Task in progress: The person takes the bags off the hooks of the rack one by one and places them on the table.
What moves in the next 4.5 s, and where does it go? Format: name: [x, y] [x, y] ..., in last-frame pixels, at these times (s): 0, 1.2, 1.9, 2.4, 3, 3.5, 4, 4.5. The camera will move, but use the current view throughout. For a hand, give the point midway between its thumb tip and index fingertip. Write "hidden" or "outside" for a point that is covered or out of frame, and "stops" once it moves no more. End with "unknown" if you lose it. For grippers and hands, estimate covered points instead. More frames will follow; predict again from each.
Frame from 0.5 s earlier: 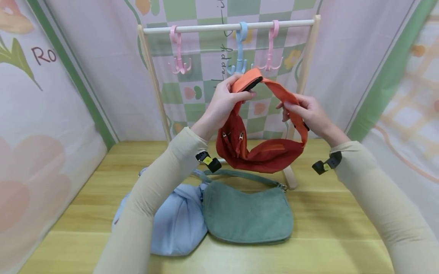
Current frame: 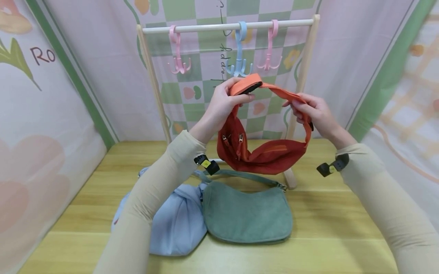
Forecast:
red waist bag with orange strap: [261, 157] [265, 161] [266, 165] [266, 165] [268, 162] [271, 161] [273, 163] [276, 165]
left hand: [262, 90] [252, 96] [250, 101] [249, 103] [248, 105] [248, 106] [247, 111] [250, 115]
right hand: [298, 105] [305, 109] [306, 114] [308, 117] [316, 116] [321, 116] [327, 117] [333, 121]

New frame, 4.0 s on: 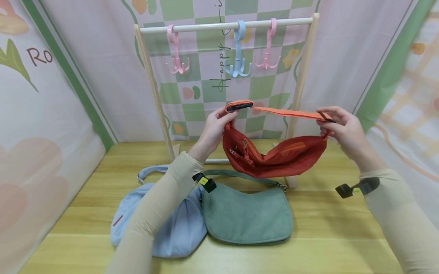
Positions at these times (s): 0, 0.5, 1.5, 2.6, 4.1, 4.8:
red waist bag with orange strap: [273, 163] [276, 165] [289, 174] [299, 185] [307, 204] [304, 204]
left hand: [247, 110] [249, 115] [256, 127] [262, 139] [269, 161] [268, 165]
right hand: [327, 117] [333, 120] [342, 130] [344, 146] [348, 173] [345, 176]

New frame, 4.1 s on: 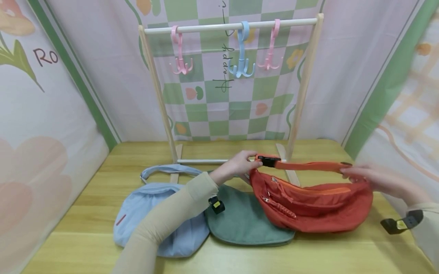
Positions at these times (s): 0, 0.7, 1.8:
left hand: [272, 162] [271, 166] [267, 171]
right hand: [352, 175] [349, 178] [345, 185]

